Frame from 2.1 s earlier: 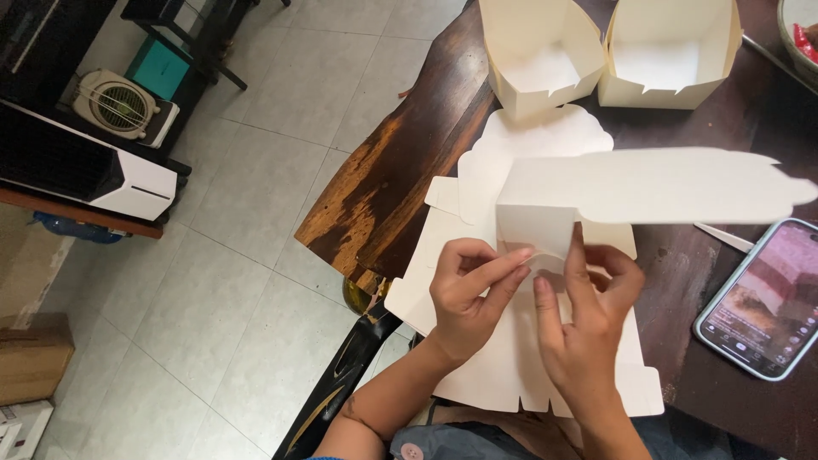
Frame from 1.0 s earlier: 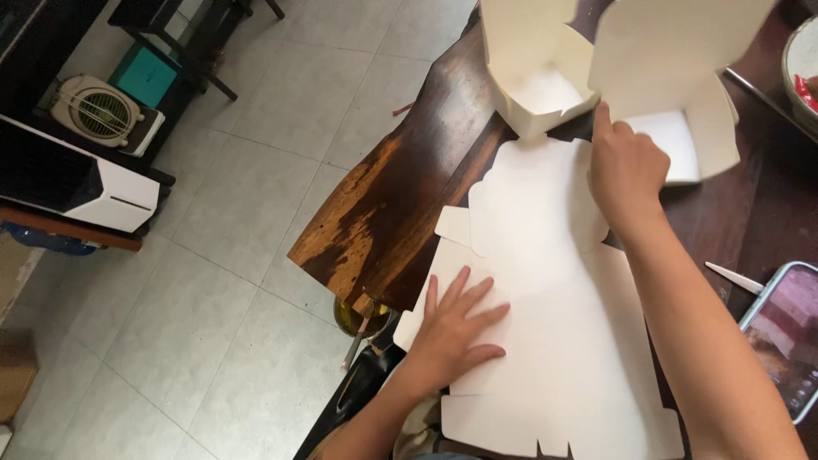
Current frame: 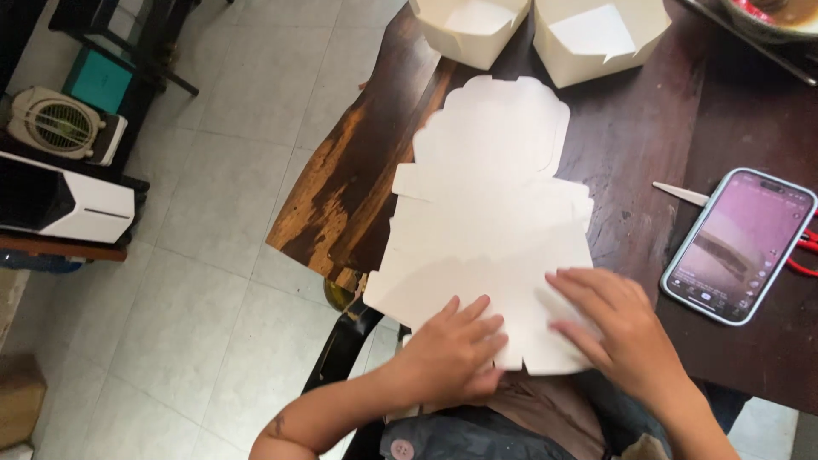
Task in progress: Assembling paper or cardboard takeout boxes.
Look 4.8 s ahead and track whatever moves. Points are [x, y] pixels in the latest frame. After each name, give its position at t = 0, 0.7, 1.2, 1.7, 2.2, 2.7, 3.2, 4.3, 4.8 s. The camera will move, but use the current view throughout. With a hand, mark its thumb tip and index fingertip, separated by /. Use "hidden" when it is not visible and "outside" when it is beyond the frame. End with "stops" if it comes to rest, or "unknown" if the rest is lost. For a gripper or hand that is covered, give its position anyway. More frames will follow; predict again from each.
white die-cut takeout box blank: [492, 230] [502, 225] [505, 209] [504, 202] [520, 236] [518, 228] [526, 224] [523, 223] [569, 238]
left hand: [500, 371]/[501, 338] [463, 331]/[463, 308] [466, 276]/[470, 221] [499, 302]/[509, 249] [432, 332]/[434, 292] [444, 246]/[446, 232] [450, 234]/[453, 214] [481, 272]/[428, 175] [449, 269]/[424, 260]
right hand: [549, 325]/[549, 276] [583, 327]/[554, 291] [551, 275]/[561, 236] [555, 282]/[556, 240] [626, 275]/[584, 205] [564, 292]/[559, 225] [568, 265]/[549, 234] [566, 289]/[565, 280] [588, 317]/[602, 297]

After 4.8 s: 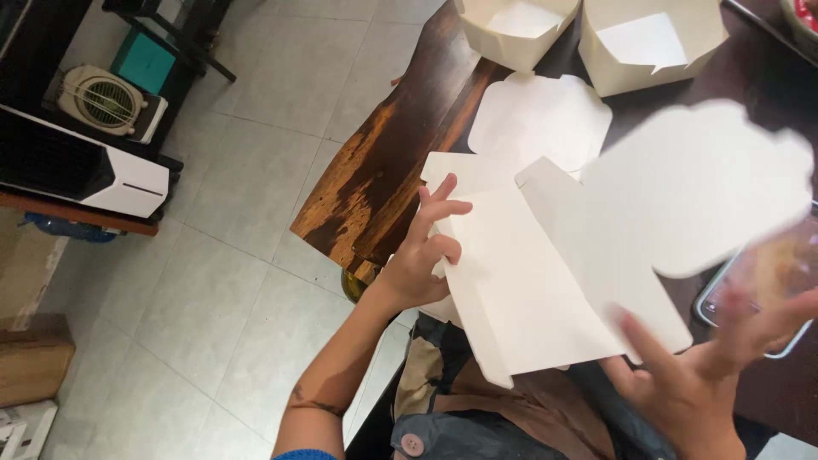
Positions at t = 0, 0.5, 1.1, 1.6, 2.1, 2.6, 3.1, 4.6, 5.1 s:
white die-cut takeout box blank: [601, 249] [567, 260] [557, 254] [557, 245] [561, 242] [557, 242] [557, 241] [533, 242] [531, 247]
left hand: [473, 270]/[450, 259] [417, 275]/[439, 261] [476, 333]/[479, 297] [480, 260]/[472, 254] [486, 239]/[478, 204] [494, 224]/[499, 162] [488, 196]/[504, 168] [444, 207]/[462, 185] [451, 227]/[452, 185]
right hand: [613, 331]/[631, 312] [553, 355]/[545, 315] [536, 332]/[539, 300] [535, 263]/[554, 278] [519, 278]/[540, 231] [529, 299]/[531, 243] [528, 304]/[515, 261] [566, 307]/[620, 255] [607, 296]/[650, 245]

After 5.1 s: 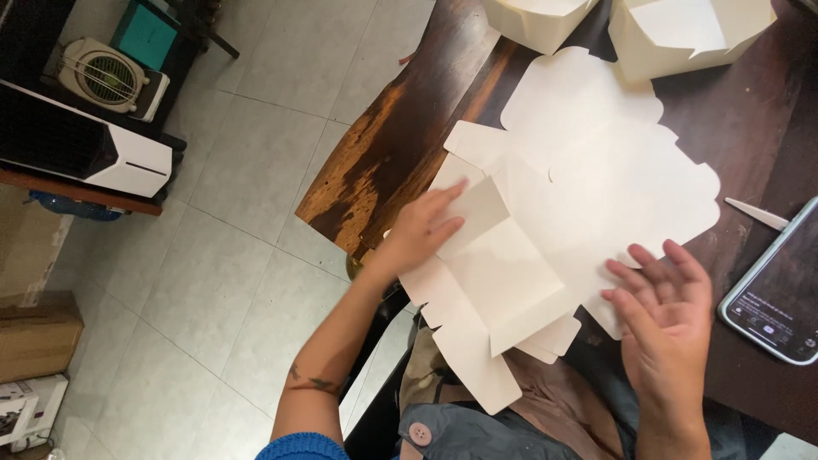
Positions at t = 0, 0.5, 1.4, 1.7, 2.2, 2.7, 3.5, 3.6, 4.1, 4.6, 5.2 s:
white die-cut takeout box blank: [543, 243] [551, 244] [520, 236] [511, 230] [512, 229] [511, 231] [522, 238] [522, 234] [494, 204] [525, 222] [533, 236]
left hand: [460, 222]/[461, 178] [486, 311]/[507, 293] [518, 353]/[539, 283] [507, 316]/[517, 290] [517, 320]/[518, 314] [529, 316]/[539, 298] [540, 313]/[551, 293] [546, 316]/[557, 293] [501, 249]/[501, 234] [555, 278]/[549, 244] [555, 307]/[557, 266]
right hand: [625, 297]/[672, 243] [684, 314]/[715, 273] [525, 282]/[570, 231] [529, 297]/[574, 237] [533, 298]/[560, 259] [532, 311]/[572, 262] [562, 305]/[588, 274] [571, 302]/[593, 274] [604, 288]/[622, 248] [625, 298]/[609, 265] [620, 306]/[641, 288]

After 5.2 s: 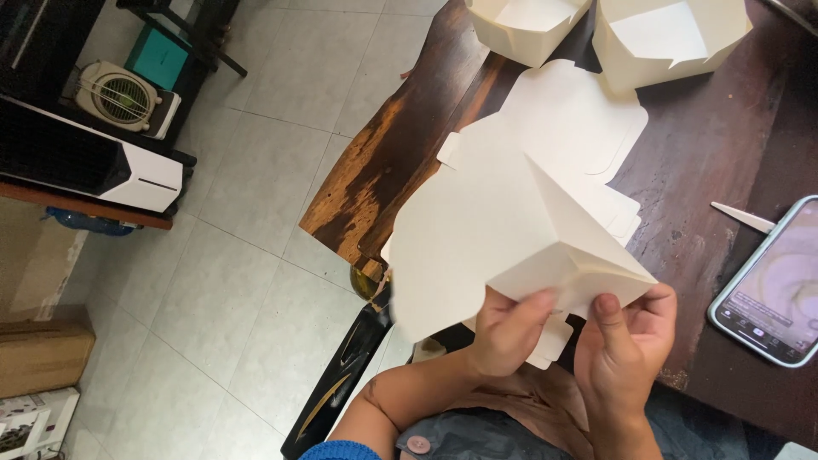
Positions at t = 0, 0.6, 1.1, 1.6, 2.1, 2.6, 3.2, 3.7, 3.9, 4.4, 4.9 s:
white die-cut takeout box blank: [524, 236] [530, 221] [520, 227] [511, 221] [506, 211] [514, 226] [515, 225] [518, 263] [525, 269] [547, 261] [509, 222]
left hand: [546, 305]/[548, 265] [533, 284]/[543, 250] [546, 304]/[551, 287] [524, 284]/[539, 254] [577, 263]/[576, 249] [585, 276]/[591, 261] [593, 304]/[583, 267] [601, 315]/[598, 268] [606, 324]/[607, 272] [609, 333]/[625, 307] [588, 325]/[598, 300]
right hand: [608, 302]/[629, 286] [567, 303]/[626, 258] [577, 303]/[622, 256] [572, 337]/[618, 249] [625, 314]/[633, 260] [615, 320]/[622, 268] [639, 314]/[605, 281] [624, 303]/[607, 282] [661, 307]/[631, 278] [643, 309]/[642, 302] [631, 315]/[673, 293]

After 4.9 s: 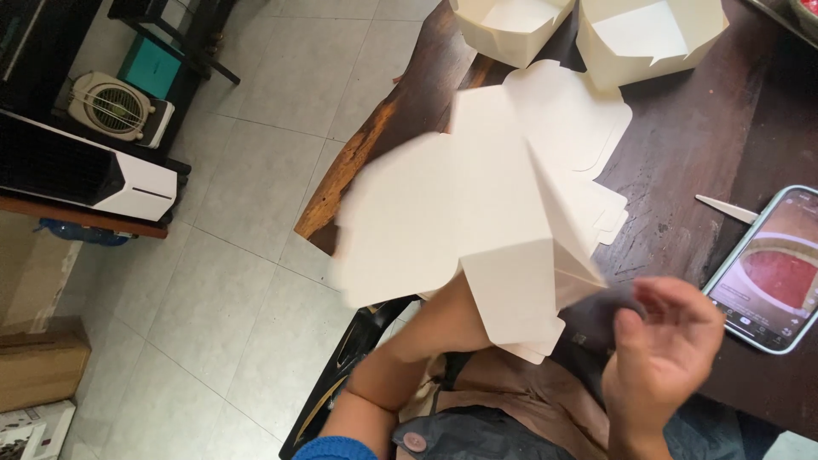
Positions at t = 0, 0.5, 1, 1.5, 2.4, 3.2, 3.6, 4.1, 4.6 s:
white die-cut takeout box blank: [498, 224] [508, 211] [597, 204] [594, 205] [595, 204] [580, 207] [600, 205] [594, 208] [585, 209]
left hand: [579, 324]/[588, 298] [525, 309]/[543, 268] [544, 270]/[554, 252] [560, 289]/[580, 273] [569, 263]/[564, 257] [556, 261]/[558, 232] [564, 261]/[568, 225] [571, 268]/[581, 240] [563, 268]/[571, 236]
right hand: [619, 313]/[659, 289] [556, 310]/[578, 283] [630, 279]/[633, 277] [629, 280]/[622, 284] [567, 278]/[582, 291] [580, 276]/[601, 290] [577, 276]/[593, 281] stops

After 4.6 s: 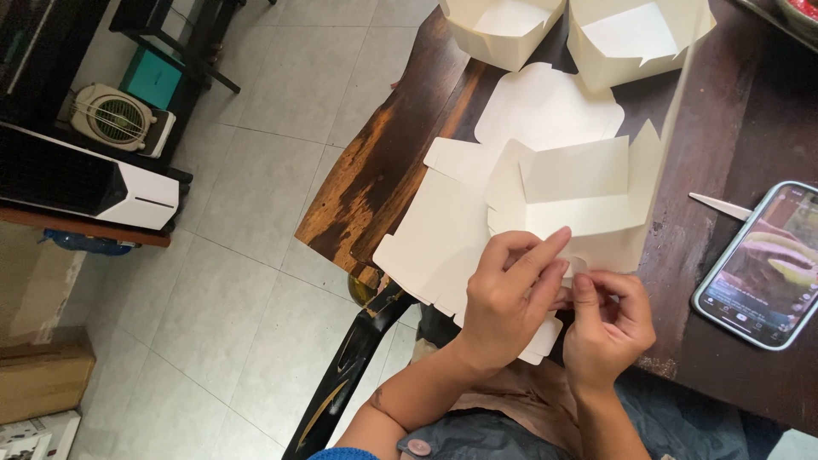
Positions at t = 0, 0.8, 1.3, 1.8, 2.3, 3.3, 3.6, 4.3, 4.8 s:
white die-cut takeout box blank: [582, 207] [572, 213] [556, 237] [567, 243] [558, 242] [565, 238] [586, 217] [606, 233] [604, 245]
left hand: [560, 266]/[567, 234] [524, 287]/[533, 280] [490, 226]/[490, 206] [438, 216]/[413, 184] [539, 307]/[506, 229] [559, 289]/[484, 190] [589, 312]/[549, 233] [609, 330]/[595, 256] [607, 340]/[602, 274]
right hand: [580, 277]/[586, 279] [678, 278]/[688, 247] [589, 327]/[634, 267] [608, 284]/[698, 269] [580, 295]/[633, 297] [637, 293]/[626, 254] [626, 287]/[658, 234] [587, 272]/[613, 237] [595, 288]/[623, 250]

